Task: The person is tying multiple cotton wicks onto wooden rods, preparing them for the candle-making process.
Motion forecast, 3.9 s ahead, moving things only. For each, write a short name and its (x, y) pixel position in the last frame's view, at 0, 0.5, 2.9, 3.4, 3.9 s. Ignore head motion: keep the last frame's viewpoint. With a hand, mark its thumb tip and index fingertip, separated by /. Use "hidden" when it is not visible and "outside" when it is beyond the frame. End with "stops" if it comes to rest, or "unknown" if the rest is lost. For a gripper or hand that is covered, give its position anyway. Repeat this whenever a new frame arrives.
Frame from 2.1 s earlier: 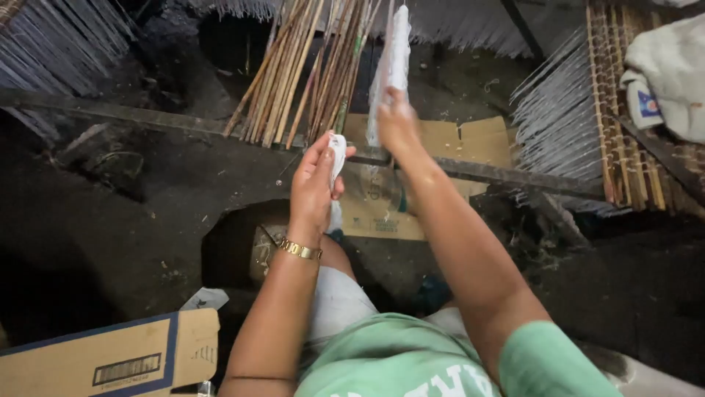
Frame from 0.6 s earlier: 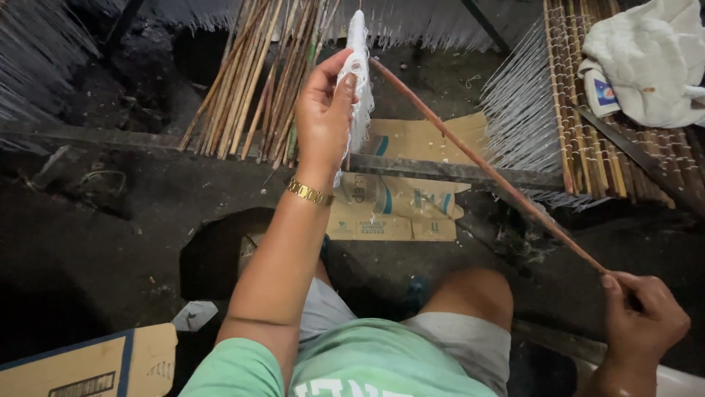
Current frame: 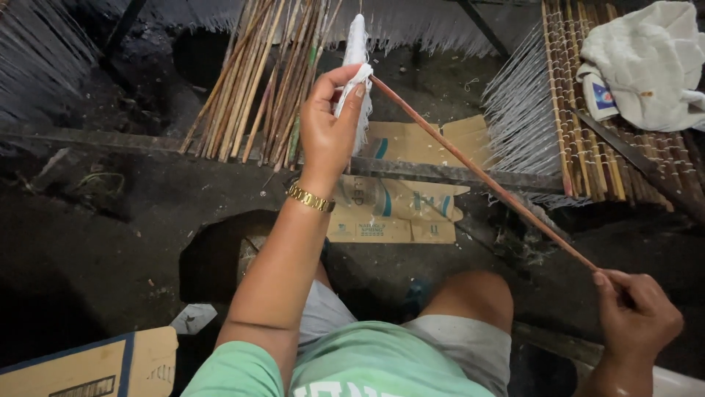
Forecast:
long reddish wooden rod: (492, 182) (448, 163) (511, 192) (518, 187) (524, 199)
small bunch of white cotton wicks: (352, 99) (373, 124) (450, 213) (443, 207) (453, 220)
left hand: (361, 86)/(361, 70) (369, 92)/(375, 88) unknown
right hand: (600, 268)/(604, 276) (551, 244)/(545, 236) (484, 184)/(480, 173) (488, 187)/(481, 176) (494, 192)/(484, 177)

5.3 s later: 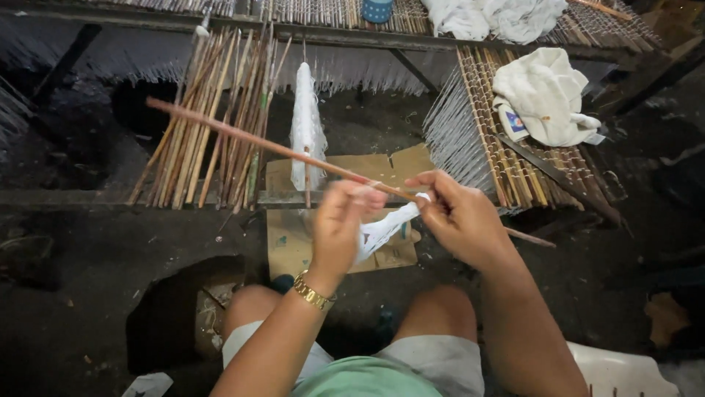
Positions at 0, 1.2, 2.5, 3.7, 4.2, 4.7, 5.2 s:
long reddish wooden rod: (358, 179) (355, 182) (366, 180) (392, 188) (404, 190) (439, 152) (416, 190)
small bunch of white cotton wicks: (386, 228) (394, 227) (379, 230) (377, 233) (424, 238) (433, 223) (416, 226)
left hand: (357, 194)/(366, 194) (398, 214)/(397, 209) (360, 197)/(357, 189) (268, 168)/(279, 165) (289, 174)/(298, 174) (263, 208)/(283, 228) (392, 206)/(404, 194)
right hand: (422, 207)/(412, 190) (419, 199)/(408, 198) (412, 202)/(416, 196) (419, 203)/(424, 193) (433, 199)/(437, 200) (480, 168)/(487, 163) (444, 202)/(434, 195)

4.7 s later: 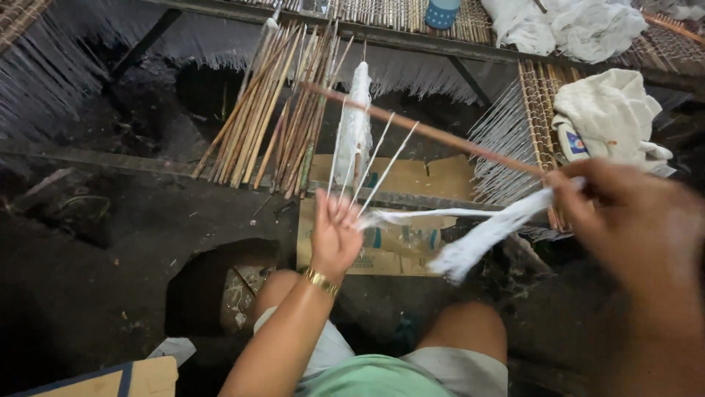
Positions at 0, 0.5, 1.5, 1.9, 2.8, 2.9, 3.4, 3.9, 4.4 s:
long reddish wooden rod: (507, 161) (478, 196) (372, 162) (340, 145) (327, 157) (324, 153) (339, 141) (339, 144) (341, 133)
small bunch of white cotton wicks: (490, 232) (473, 231) (452, 222) (442, 234) (434, 238) (443, 233) (427, 238) (448, 237) (437, 221)
left hand: (316, 194)/(333, 216) (449, 208)/(461, 199) (445, 207)/(441, 206) (440, 203)/(439, 201) (454, 211)/(454, 215) (455, 212)/(456, 209) (436, 207)/(440, 206) (456, 218)/(454, 212) (423, 198)/(431, 192)
right hand: (551, 182)/(557, 178) (507, 211)/(496, 203) (472, 216)/(473, 205) (472, 211)/(474, 203) (477, 217)/(472, 210) (476, 214)/(472, 206) (470, 211)/(469, 199) (459, 208)/(461, 200) (467, 201)/(467, 199)

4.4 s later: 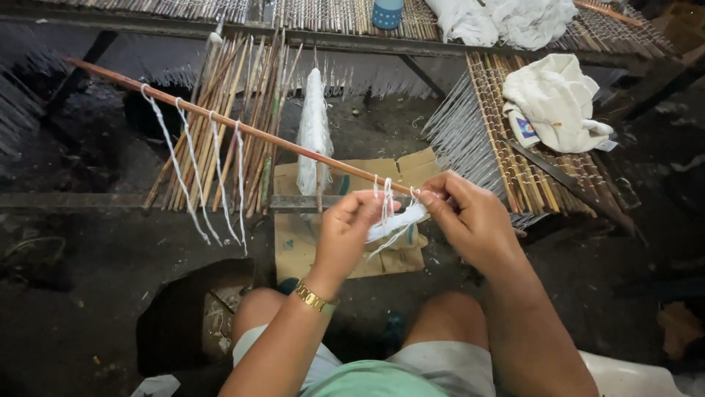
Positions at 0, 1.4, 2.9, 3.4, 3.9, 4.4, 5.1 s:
long reddish wooden rod: (289, 146) (282, 152) (295, 164) (310, 159) (360, 161) (357, 150) (244, 137)
small bunch of white cotton wicks: (397, 223) (395, 244) (414, 230) (405, 223) (415, 226) (460, 223) (427, 243)
left hand: (381, 201)/(388, 194) (410, 216)/(411, 207) (353, 188)/(350, 185) (316, 173)/(331, 190) (296, 179)/(311, 192) (387, 231)/(399, 229) (432, 224)/(430, 217)
right hand: (423, 199)/(423, 197) (415, 204)/(421, 200) (437, 196)/(434, 192) (428, 199)/(427, 194) (461, 186)/(459, 181) (475, 183)/(468, 176) (445, 212)/(445, 197)

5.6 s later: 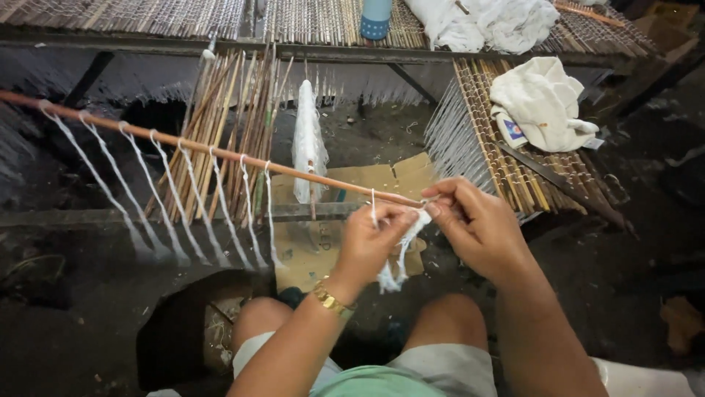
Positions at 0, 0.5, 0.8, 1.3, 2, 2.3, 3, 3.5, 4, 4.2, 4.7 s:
long reddish wooden rod: (226, 154) (225, 143) (234, 163) (213, 155) (210, 174) (221, 182) (214, 191) (215, 201) stops
small bunch of white cotton wicks: (405, 243) (418, 231) (400, 255) (388, 249) (382, 202) (387, 217) (386, 220) (378, 212) (388, 215) stops
single looped white wick: hidden hidden hidden hidden (472, 292) (450, 228) (434, 243) (423, 221) (427, 224) (423, 221) (439, 214)
left hand: (419, 216)/(414, 220) (417, 213)/(416, 214) (393, 185)/(413, 191) (399, 173)/(416, 186) (361, 163)/(381, 168) (362, 169)/(384, 175) (373, 174)/(392, 178) (357, 167)/(378, 172) (370, 171)/(389, 176) stops
right hand: (434, 206)/(427, 198) (431, 207)/(429, 204) (436, 208)/(430, 203) (397, 225)/(397, 225) (482, 225)/(478, 226) (461, 188)/(474, 168) (427, 199)/(443, 176) (458, 185)/(475, 166) (448, 183)/(459, 166) (447, 183)/(458, 165) (453, 179)/(460, 166)

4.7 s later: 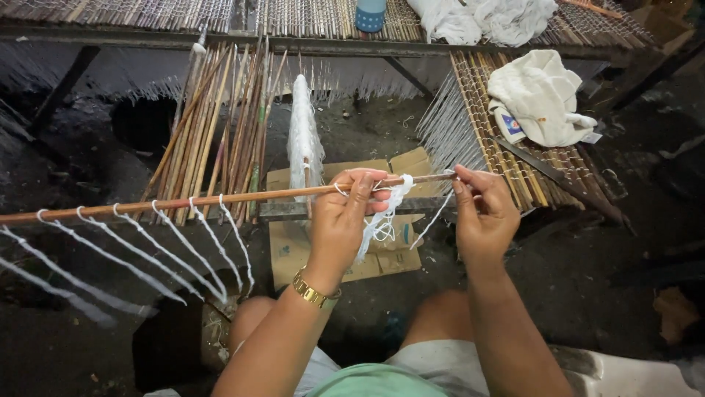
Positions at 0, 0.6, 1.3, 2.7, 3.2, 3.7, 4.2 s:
long reddish wooden rod: (207, 201) (208, 204) (203, 185) (196, 149) (200, 138) (205, 129) (208, 122)
small bunch of white cotton wicks: (383, 216) (386, 214) (381, 215) (396, 229) (389, 231) (411, 205) (392, 227)
single looped white wick: (437, 214) (432, 215) (396, 227) hidden hidden hidden hidden
left hand: (365, 174)/(383, 178) (367, 174)/(387, 178) (362, 172)/(381, 178) (411, 208)/(389, 203) (394, 203)/(390, 207) (412, 208)/(399, 206) (386, 191)/(377, 176)
right hand: (452, 179)/(459, 165) (454, 183)/(458, 177) (472, 198)/(468, 196) (418, 188)/(415, 180) (410, 194)/(415, 189) (429, 181)/(415, 185) (435, 183)/(423, 182)

